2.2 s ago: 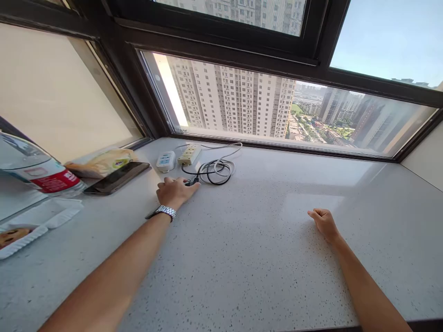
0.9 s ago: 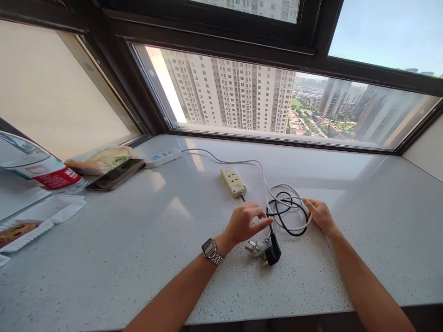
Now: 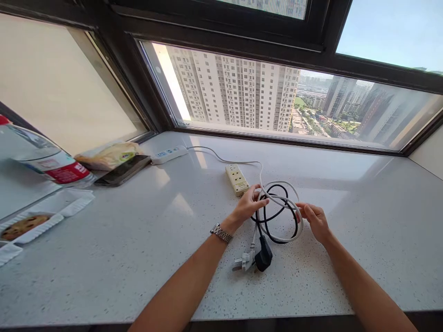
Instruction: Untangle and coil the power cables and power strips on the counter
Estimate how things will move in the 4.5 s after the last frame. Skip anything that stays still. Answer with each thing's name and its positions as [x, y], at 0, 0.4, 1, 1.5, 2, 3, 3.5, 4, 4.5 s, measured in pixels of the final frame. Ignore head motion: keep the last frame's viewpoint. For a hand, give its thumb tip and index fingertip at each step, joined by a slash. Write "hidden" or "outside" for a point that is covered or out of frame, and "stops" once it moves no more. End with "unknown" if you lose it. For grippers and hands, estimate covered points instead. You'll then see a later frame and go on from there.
cream power strip with black cable: [237, 179] [239, 180] [240, 180] [240, 179] [240, 182] [242, 186] [241, 188] [237, 183] [237, 185]
left hand: [271, 200]/[266, 188] [274, 210]/[273, 191] [269, 207]/[273, 194] [269, 204]/[271, 194] [276, 208]/[279, 197] [283, 218]/[282, 213] [270, 229]/[274, 222] [266, 209]/[259, 214] [274, 221]/[268, 218]
right hand: [304, 206]/[292, 209] [293, 195]/[289, 194] [302, 194]/[302, 205] [303, 189]/[295, 193] [292, 196]/[279, 203] [296, 194]/[289, 208] [291, 214]/[286, 212] [304, 193]/[305, 192] [301, 199]/[302, 205]

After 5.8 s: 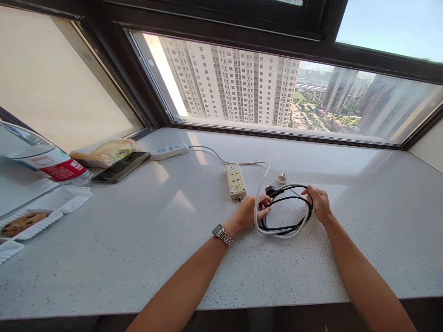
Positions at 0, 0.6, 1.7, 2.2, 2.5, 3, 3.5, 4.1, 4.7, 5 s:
cream power strip with black cable: [235, 181] [236, 180] [236, 180] [236, 177] [236, 177] [236, 177] [235, 174] [236, 170] stops
left hand: [270, 209]/[271, 204] [265, 216]/[266, 214] [271, 203]/[266, 197] [236, 180]/[233, 181] [296, 246]/[290, 228] [244, 199]/[240, 205] [257, 195]/[246, 207] [294, 231]/[290, 226] [288, 218]/[288, 219] [288, 219]/[285, 217]
right hand: [308, 185]/[302, 196] [303, 188]/[303, 192] [311, 181]/[291, 190] [291, 196]/[284, 193] [292, 193]/[284, 192] [294, 190]/[285, 190] [295, 191]/[285, 190] [292, 192]/[286, 190] [301, 190]/[295, 194] [294, 197]/[293, 194]

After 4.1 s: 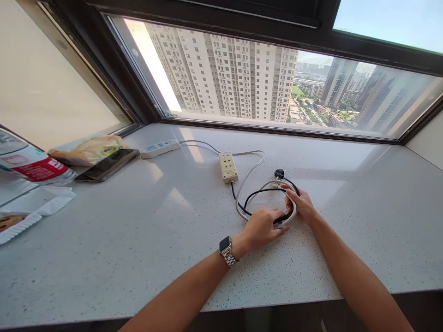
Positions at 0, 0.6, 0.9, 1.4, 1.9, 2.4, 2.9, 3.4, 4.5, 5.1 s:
white power strip with white cable: [160, 148] [157, 148] [158, 147] [156, 148] [156, 147] [157, 148] [156, 147] [156, 147] [147, 147] [154, 146]
left hand: [289, 228]/[285, 223] [283, 215]/[283, 216] [283, 216]/[280, 214] [272, 207]/[261, 219] [272, 209]/[271, 209] [270, 210]/[270, 214] [251, 206]/[233, 216] [185, 170]/[198, 193] [169, 134]/[172, 157] [164, 214]/[163, 231]
right hand: [287, 189]/[281, 187] [296, 187]/[290, 191] [289, 194]/[288, 191] [294, 188]/[293, 181] [295, 189]/[294, 192] [289, 196]/[288, 193] [296, 186]/[293, 188] [298, 187]/[296, 189] [270, 203]/[275, 209] [281, 197]/[285, 187]

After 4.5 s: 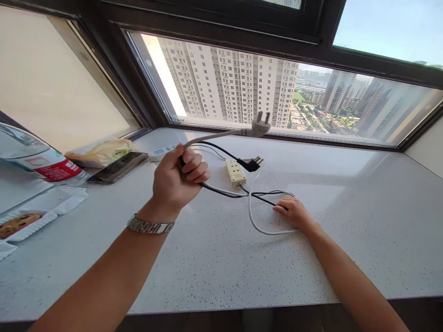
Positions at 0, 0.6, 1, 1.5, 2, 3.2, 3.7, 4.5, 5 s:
cream power strip with black cable: [235, 172] [237, 172] [235, 172] [245, 177] [241, 174] [238, 170] [208, 165] [182, 144] [180, 138]
white power strip with white cable: [163, 152] [168, 151] [164, 150] [152, 149] [151, 149] [166, 150] [167, 151] [162, 139] [157, 135]
left hand: [184, 140]/[186, 162] [175, 214]/[172, 230] [184, 234]/[184, 256] [281, 208]/[280, 218] unknown
right hand: [273, 207]/[277, 213] [283, 202]/[287, 191] [286, 193]/[287, 198] [248, 120]/[257, 132] [233, 187]/[241, 189] [259, 303]/[256, 265] [299, 204]/[309, 190] [299, 198]/[297, 194] [326, 191]/[328, 193]

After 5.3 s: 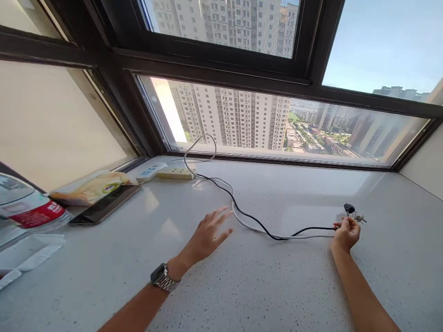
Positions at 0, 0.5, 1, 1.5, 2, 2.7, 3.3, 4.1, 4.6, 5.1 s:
cream power strip with black cable: [176, 172] [174, 175] [174, 177] [167, 178] [167, 179] [167, 180] [198, 199] [206, 195] stops
white power strip with white cable: [150, 172] [146, 176] [144, 177] [133, 180] [134, 181] [137, 181] [129, 180] [139, 179] [149, 178] [146, 179]
left hand: [230, 228]/[233, 212] [287, 257]/[288, 233] [293, 262]/[287, 233] [274, 248]/[282, 235] [284, 251]/[287, 251] [266, 231]/[269, 241] [23, 212]/[46, 223] [231, 214]/[234, 219] [243, 225]/[244, 224] [248, 227]/[248, 227]
right hand: [344, 217]/[347, 220] [339, 215]/[342, 220] [353, 214]/[343, 217] [280, 258]/[286, 271] [284, 254]/[280, 275] [276, 265]/[282, 270] [291, 226]/[291, 229] [314, 251]/[309, 240] [318, 231]/[316, 231] [298, 232]/[300, 241]

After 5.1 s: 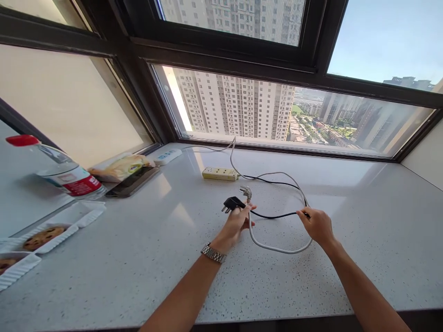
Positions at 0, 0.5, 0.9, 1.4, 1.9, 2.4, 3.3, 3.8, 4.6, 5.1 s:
cream power strip with black cable: [220, 173] [220, 174] [221, 173] [220, 173] [221, 173] [234, 170] [238, 169] [239, 173] [251, 192] [254, 189]
left hand: [254, 203]/[254, 204] [268, 213]/[267, 212] [179, 221]/[179, 224] [211, 217]/[208, 230] [228, 184]/[228, 170] [234, 174]/[224, 167] [247, 178]/[245, 180] [247, 177]/[247, 180] [237, 162]/[239, 165] [200, 151]/[198, 154]
right hand: [298, 209]/[300, 217] [314, 210]/[317, 220] [333, 204]/[336, 217] [343, 197]/[349, 212] [351, 192]/[355, 207] [350, 207]/[359, 220] [273, 177]/[273, 177] [272, 179]/[271, 180] [286, 207]/[287, 210] [313, 188]/[310, 187]

